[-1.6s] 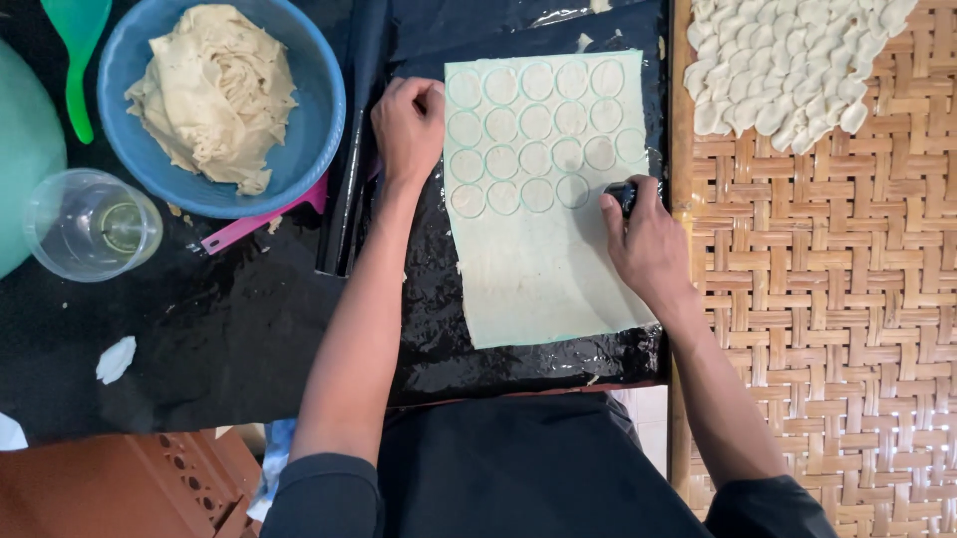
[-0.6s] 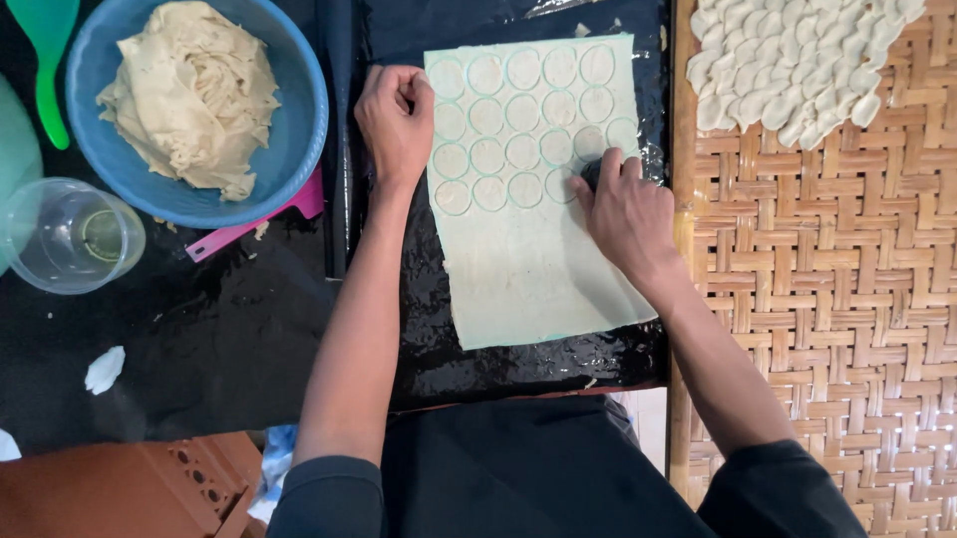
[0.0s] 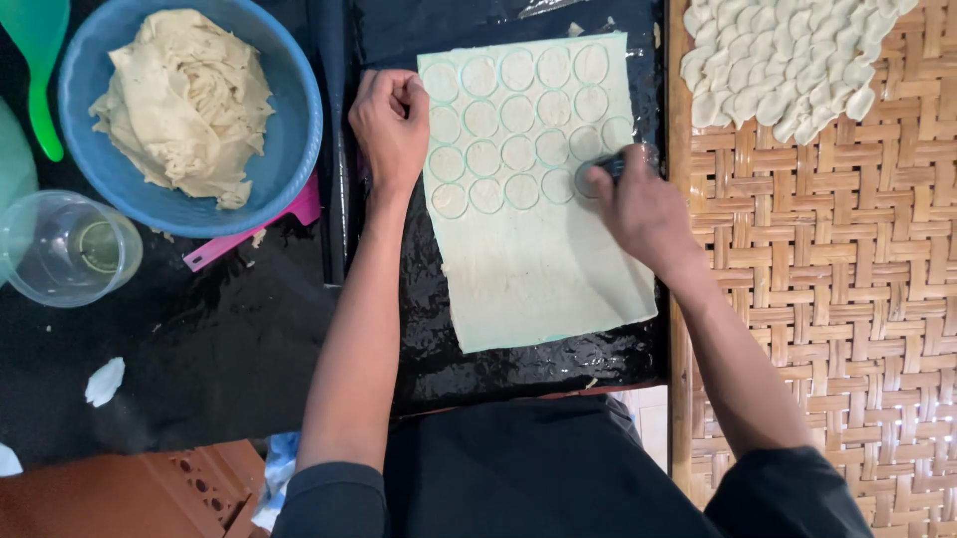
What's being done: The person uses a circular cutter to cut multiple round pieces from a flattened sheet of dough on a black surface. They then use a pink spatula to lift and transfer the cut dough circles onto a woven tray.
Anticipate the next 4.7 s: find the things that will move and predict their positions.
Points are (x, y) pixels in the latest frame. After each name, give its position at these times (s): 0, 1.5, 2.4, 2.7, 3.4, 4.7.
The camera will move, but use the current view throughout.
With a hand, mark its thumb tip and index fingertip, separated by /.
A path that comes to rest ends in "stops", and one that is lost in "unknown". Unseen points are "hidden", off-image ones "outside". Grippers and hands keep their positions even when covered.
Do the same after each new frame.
small black round cutter: (607, 169) (588, 338) (448, 200) (448, 195) (468, 194) (480, 213)
flattened dough sheet on green mat: (534, 191) (535, 188) (539, 147) stops
left hand: (416, 77)/(414, 84) (409, 77)/(413, 76) (399, 64)/(348, 20) (402, 66)/(350, 21) (406, 65)/(352, 20) (409, 70)/(354, 21)
right hand: (585, 177)/(621, 165) (578, 344)/(594, 335) (437, 223)/(454, 179) (433, 205)/(465, 178) (447, 210)/(474, 180) (461, 235)/(490, 206)

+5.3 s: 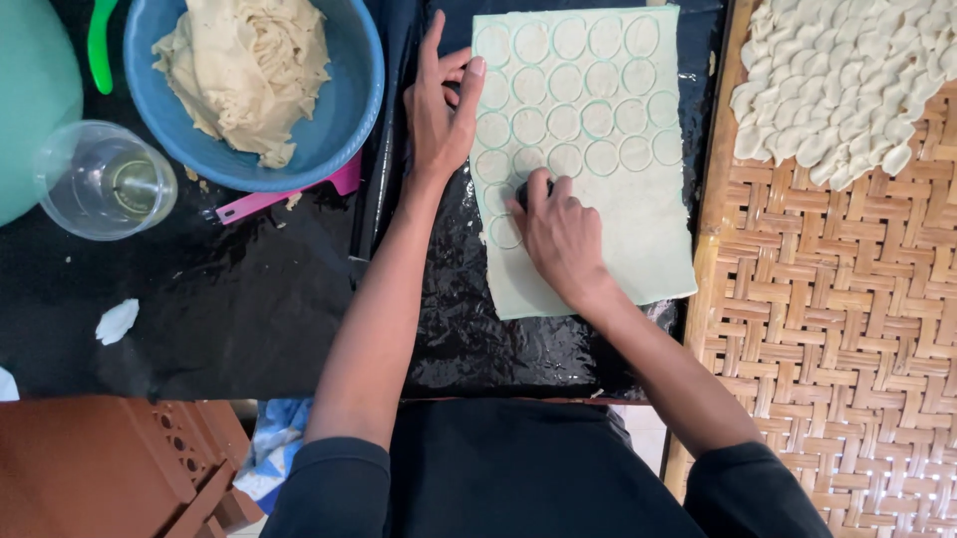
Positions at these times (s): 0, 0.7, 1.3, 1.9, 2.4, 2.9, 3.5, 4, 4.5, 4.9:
small black round cutter: (529, 194) (552, 194) (539, 234) (583, 199) (571, 198) (578, 190) (578, 232) (584, 229) (608, 198) (608, 198)
right hand: (514, 200)/(553, 179) (528, 207)/(562, 188) (522, 243)/(552, 222) (565, 208)/(601, 181) (550, 211)/(583, 186) (558, 205)/(593, 185) (559, 240)/(601, 218) (569, 242)/(600, 220) (588, 204)/(629, 188) (595, 204)/(631, 186)

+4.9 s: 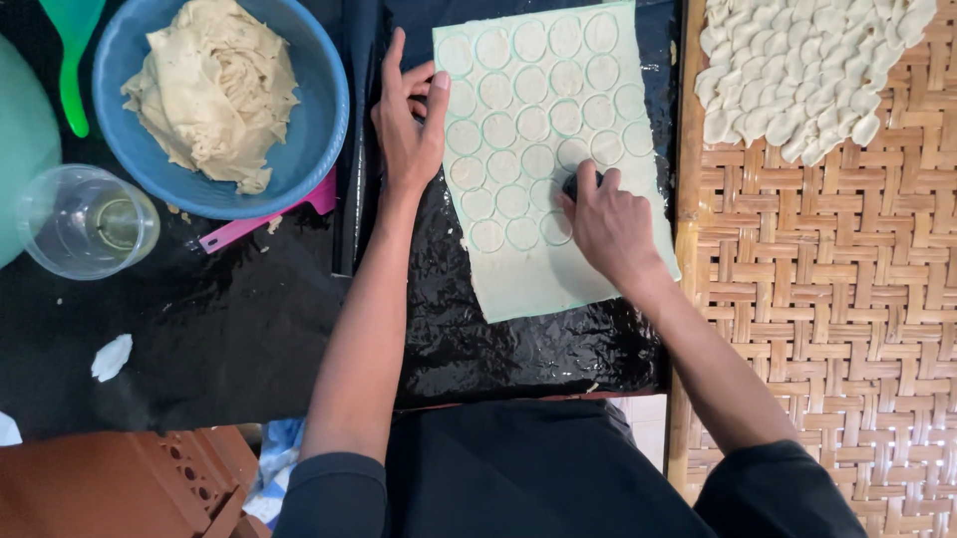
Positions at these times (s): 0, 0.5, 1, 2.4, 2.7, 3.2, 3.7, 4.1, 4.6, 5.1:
small black round cutter: (576, 185) (604, 188) (585, 225) (608, 175) (607, 177) (653, 166) (639, 167) (640, 164) (623, 215) (614, 214)
right hand: (563, 193)/(597, 172) (584, 198)/(614, 176) (564, 237)/(600, 216) (592, 187)/(625, 161) (588, 185)/(622, 169) (633, 172)/(670, 156) (622, 170)/(663, 170) (623, 166)/(666, 158) (607, 227)/(638, 201) (592, 227)/(631, 214)

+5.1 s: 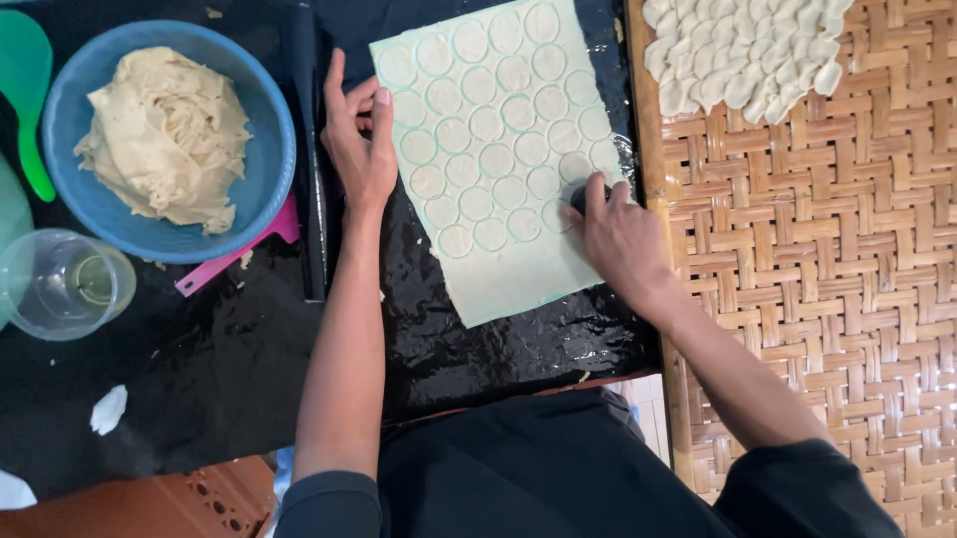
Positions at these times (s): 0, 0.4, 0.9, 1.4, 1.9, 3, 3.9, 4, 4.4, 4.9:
small black round cutter: (582, 199) (630, 187) (616, 191) (609, 186) (585, 303) (450, 226) (466, 232) (465, 252) (461, 260) (498, 229)
flattened dough sheet on green mat: (504, 157) (504, 157) (504, 157) (504, 157) (517, 164) (493, 119) stops
left hand: (386, 90)/(341, 46) (386, 90)/(340, 49) (388, 95)/(340, 51) (390, 96)/(343, 54) (385, 88)/(343, 49) (362, 87)/(337, 59) (365, 85)/(339, 59) (366, 83)/(340, 60) (364, 89)/(335, 59) (374, 84)/(341, 56)
right hand: (561, 214)/(598, 196) (618, 205)/(648, 169) (596, 195)/(642, 189) (594, 189)/(646, 175) (583, 307)/(608, 291) (439, 246)/(462, 209) (452, 249)/(478, 218) (454, 266)/(481, 235) (452, 272)/(479, 234) (481, 246)/(512, 216)

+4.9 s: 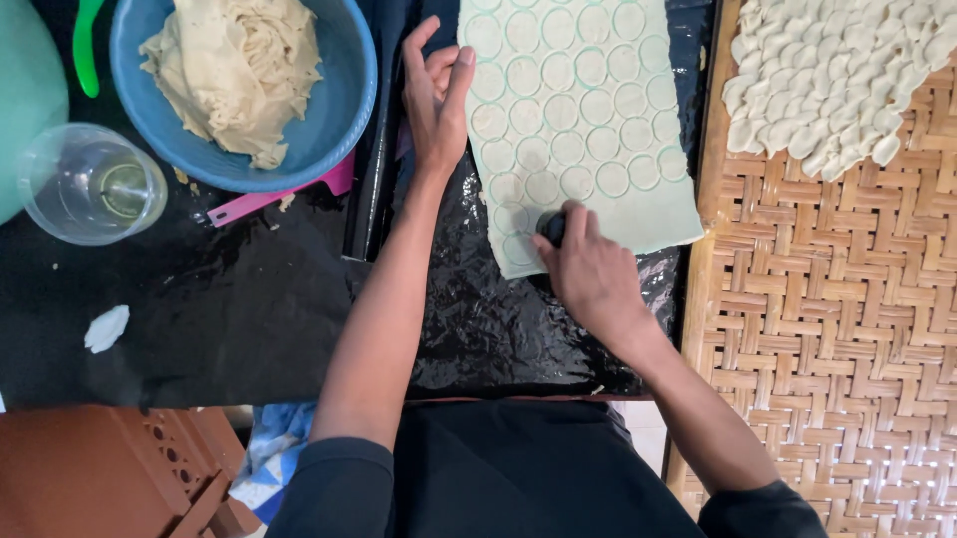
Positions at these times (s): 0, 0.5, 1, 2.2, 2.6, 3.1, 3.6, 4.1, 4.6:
small black round cutter: (552, 227) (540, 217) (566, 218) (583, 215) (573, 215) (594, 244) (584, 244) (596, 238) (618, 220)
flattened dough sheet on green mat: (576, 115) (576, 115) (576, 115) (576, 115) (576, 115) (576, 115) (576, 115) (580, 116) (559, 101)
left hand: (467, 55)/(438, 20) (466, 59)/(439, 20) (464, 58)/(437, 22) (470, 57)/(442, 20) (467, 63)/(440, 24) (468, 59)/(441, 23) (463, 61)/(435, 21) (467, 104)/(471, 78) (439, 62)/(450, 33)
right hand: (532, 241)/(567, 218) (524, 229)/(564, 202) (545, 229)/(582, 204) (566, 227)/(600, 201) (558, 229)/(592, 206) (579, 255)/(614, 232) (566, 257)/(606, 232) (576, 244)/(614, 226) (603, 229)/(637, 200)

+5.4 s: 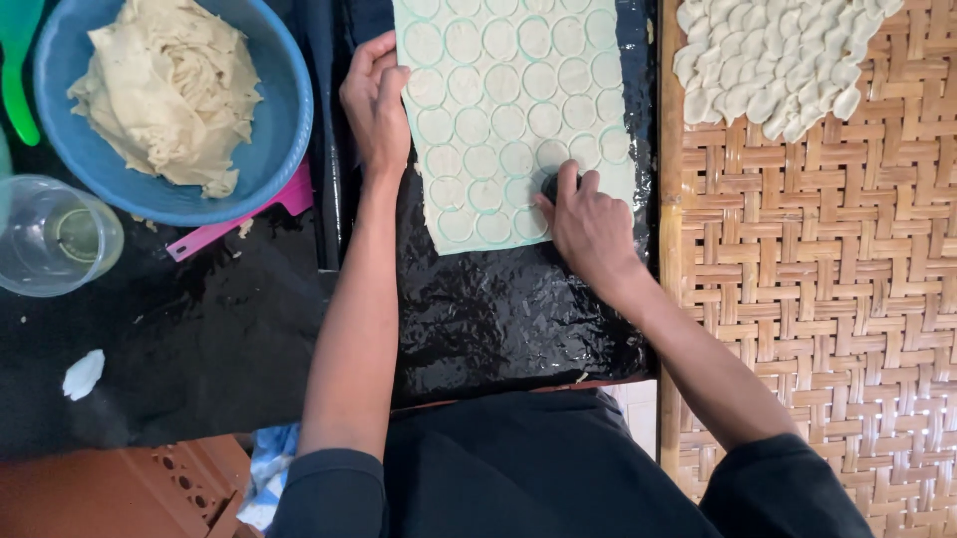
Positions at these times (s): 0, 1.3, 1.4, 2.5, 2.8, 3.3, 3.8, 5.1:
small black round cutter: (552, 187) (616, 215) (625, 202) (623, 180) (597, 216) (604, 212) (616, 186) (612, 11)
left hand: (398, 70)/(400, 36) (398, 82)/(393, 28) (390, 78)/(380, 22) (393, 77)/(381, 24) (394, 80)/(383, 25) (392, 83)/(378, 29) (394, 80)/(380, 28) (401, 85)/(365, 48)
right hand: (538, 198)/(578, 172) (596, 217)/(634, 199) (606, 209)/(644, 185) (599, 190)/(637, 172) (579, 227)/(615, 210) (591, 219)/(627, 204) (601, 200)/(636, 173) (306, 257)/(292, 224)

